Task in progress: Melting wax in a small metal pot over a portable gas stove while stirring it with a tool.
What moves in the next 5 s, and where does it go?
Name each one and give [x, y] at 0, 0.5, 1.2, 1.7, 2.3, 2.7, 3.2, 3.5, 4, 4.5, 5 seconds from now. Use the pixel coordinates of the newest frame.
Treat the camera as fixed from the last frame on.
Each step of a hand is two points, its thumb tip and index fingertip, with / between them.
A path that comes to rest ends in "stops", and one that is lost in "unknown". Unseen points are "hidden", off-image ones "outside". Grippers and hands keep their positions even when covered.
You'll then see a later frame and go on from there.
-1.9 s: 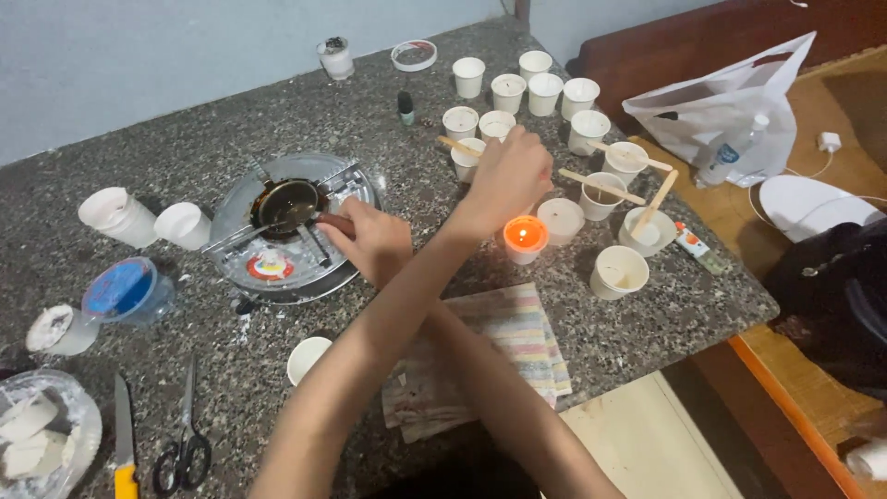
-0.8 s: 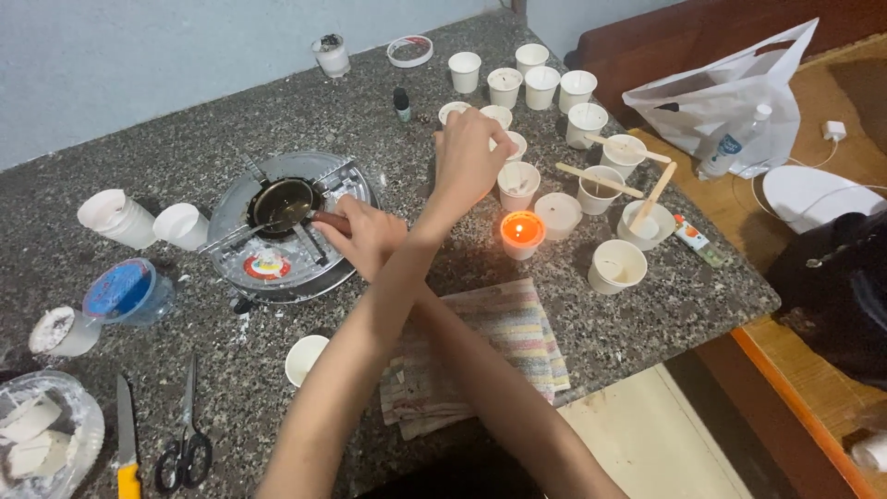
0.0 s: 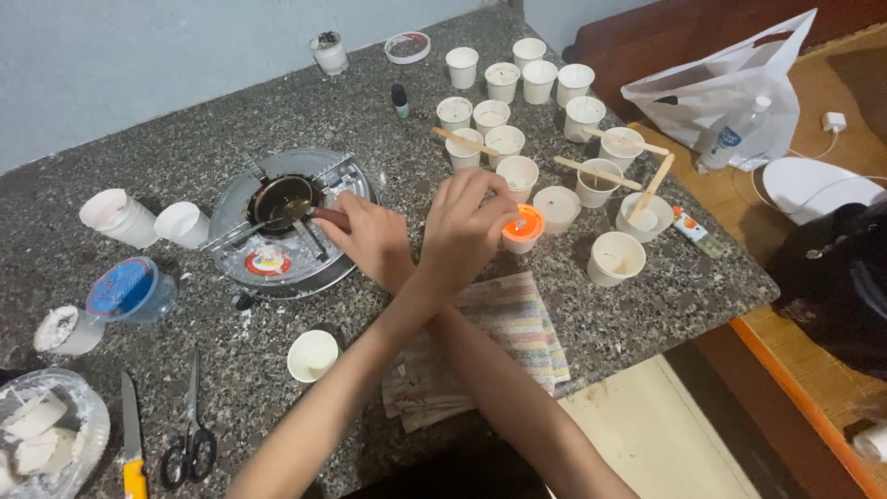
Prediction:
left hand: [517, 212]/[504, 213] [518, 206]/[509, 212] [522, 208]/[511, 209] [524, 206]/[511, 211] [524, 203]/[513, 213] [525, 201]/[513, 213] [527, 196]/[515, 209] [526, 196]/[518, 211] [522, 197]/[505, 215] [527, 196]/[515, 217] [507, 196]/[499, 203]

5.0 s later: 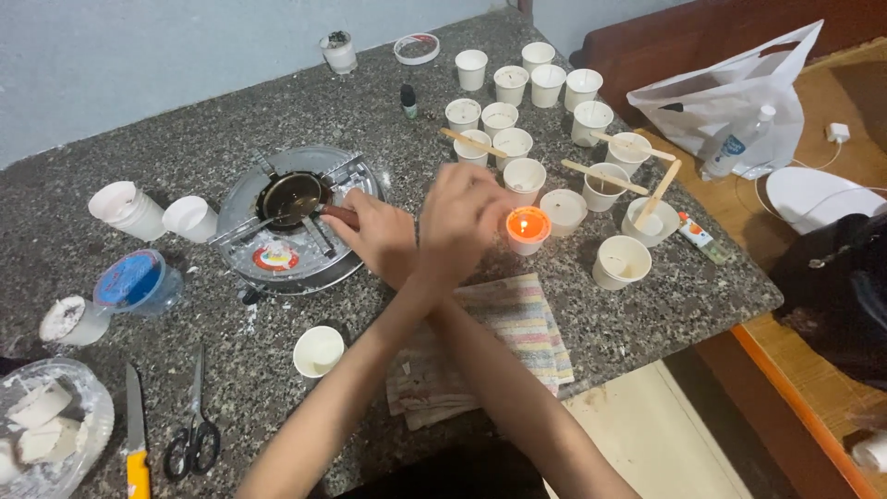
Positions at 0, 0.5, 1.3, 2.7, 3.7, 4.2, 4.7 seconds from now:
candle wick with metal base: hidden [424, 154] [272, 331] [326, 354] stops
left hand: [513, 198]/[506, 206] [390, 161]/[391, 157] [229, 343]/[229, 337] [300, 355]/[300, 354] [298, 355]/[302, 337] [280, 358]/[292, 332] [271, 357]/[291, 331]
right hand: [325, 220]/[348, 216] [364, 221]/[370, 218] [324, 225]/[346, 222] stops

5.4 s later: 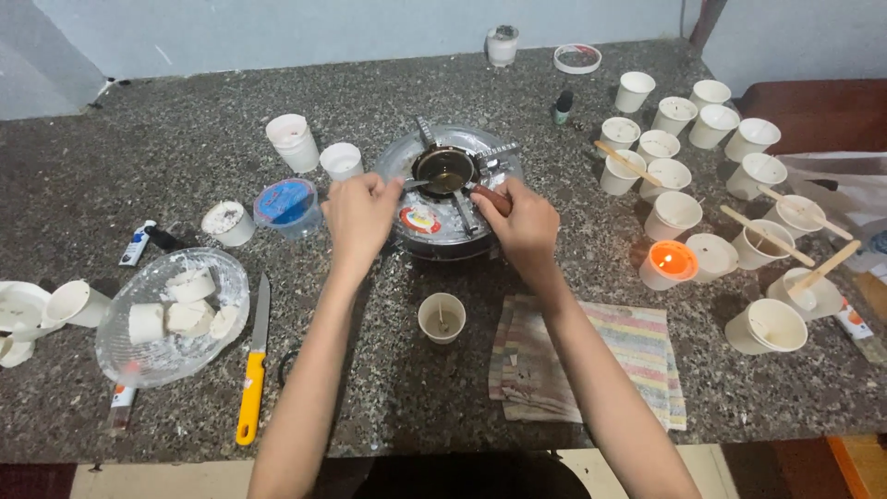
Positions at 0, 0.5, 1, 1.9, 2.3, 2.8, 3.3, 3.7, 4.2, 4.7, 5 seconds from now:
small metal pot with wooden handle: [446, 172] [448, 169] [446, 153] [442, 157] [444, 160] stops
thin metal stirring tool: [417, 183] [431, 147] [431, 135] [426, 130] [415, 129] [421, 132] [433, 146] [426, 140] [434, 149] [437, 154] [425, 140]
left hand: [398, 177]/[386, 212] [427, 123]/[422, 143] [417, 117]/[415, 135] [414, 113]/[409, 140] [400, 119]/[397, 144] [410, 125]/[408, 147] [421, 135]/[419, 156] [418, 133]/[419, 156] [426, 139]/[424, 160] [428, 139]/[421, 160] [410, 129]/[408, 152]
right hand: [475, 196]/[500, 207] [475, 193]/[500, 203] [477, 182]/[497, 190] [470, 184]/[487, 180] [474, 187]/[489, 189] [471, 194]/[491, 198] [469, 193]/[486, 195] stops

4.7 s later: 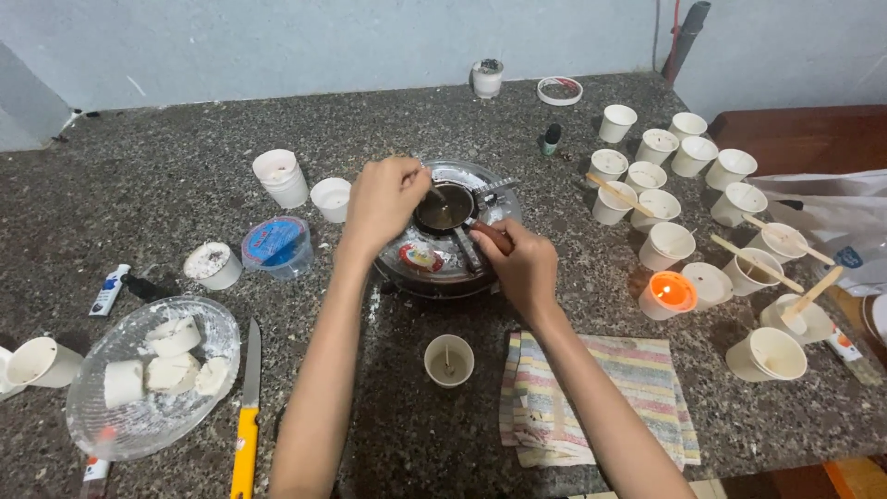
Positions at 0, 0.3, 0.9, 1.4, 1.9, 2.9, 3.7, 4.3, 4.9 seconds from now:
thin metal stirring tool: [437, 194] [424, 181] [429, 191] [423, 196] [420, 198] [417, 188] [421, 187] [430, 187] [440, 199]
left hand: [429, 181]/[422, 202] [410, 172]/[408, 194] [422, 181]/[417, 204] [414, 180]/[411, 203] [411, 184]/[406, 202] [405, 180]/[406, 200] [410, 184]/[406, 205] [426, 189]/[415, 207] [434, 191]/[425, 210]

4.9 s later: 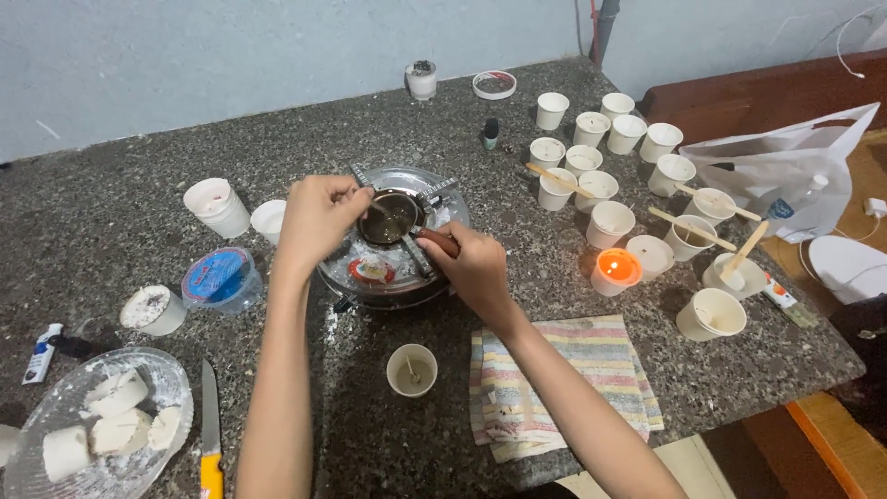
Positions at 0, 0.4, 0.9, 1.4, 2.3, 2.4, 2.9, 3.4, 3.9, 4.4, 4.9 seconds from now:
thin metal stirring tool: [378, 209] [384, 208] [380, 209] [379, 212] [379, 214] [361, 207] [361, 204] [368, 198] [379, 200] [380, 202] [380, 208]
left hand: [370, 202]/[364, 223] [371, 201]/[366, 223] [370, 200]/[359, 223] [368, 201]/[361, 221] [367, 203]/[358, 225] [350, 196]/[345, 220] [349, 193]/[346, 217] [356, 192]/[351, 216] [371, 193]/[361, 218] stops

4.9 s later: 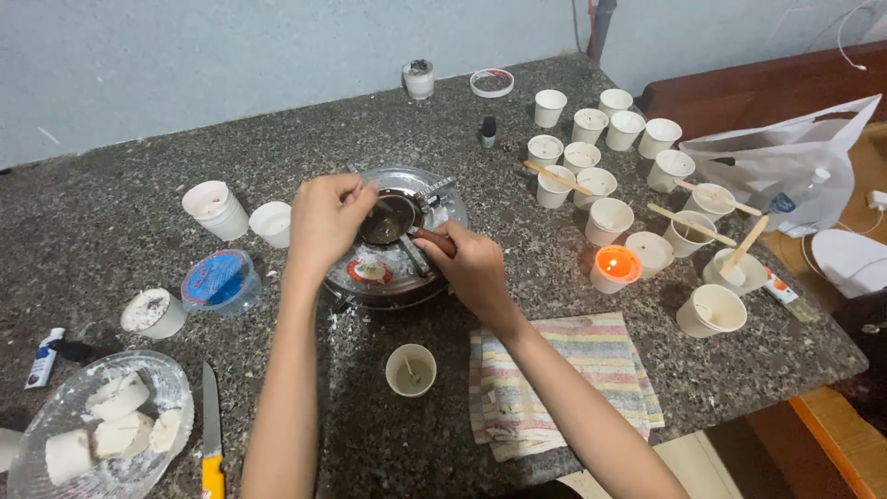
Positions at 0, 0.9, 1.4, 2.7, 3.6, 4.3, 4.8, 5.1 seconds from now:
small metal pot with wooden handle: [389, 219] [388, 220] [388, 219] [389, 217] [386, 219] [386, 217] [384, 211] [386, 201]
thin metal stirring tool: [377, 208] [378, 207] [376, 208] [375, 212] [372, 214] [376, 201] [369, 204] [362, 185]
left hand: [373, 196]/[364, 221] [370, 196]/[362, 220] [368, 198]/[360, 223] [367, 202]/[355, 226] [361, 201]/[348, 224] [369, 199]/[358, 223] [357, 190]/[345, 218] [345, 170]/[339, 205]
right hand: [419, 242]/[435, 242] [417, 244]/[436, 244] [417, 241]/[435, 241] [418, 242]/[440, 242] [418, 242]/[439, 242] [418, 242]/[439, 243] [416, 235]/[437, 237] [425, 220]/[439, 229]

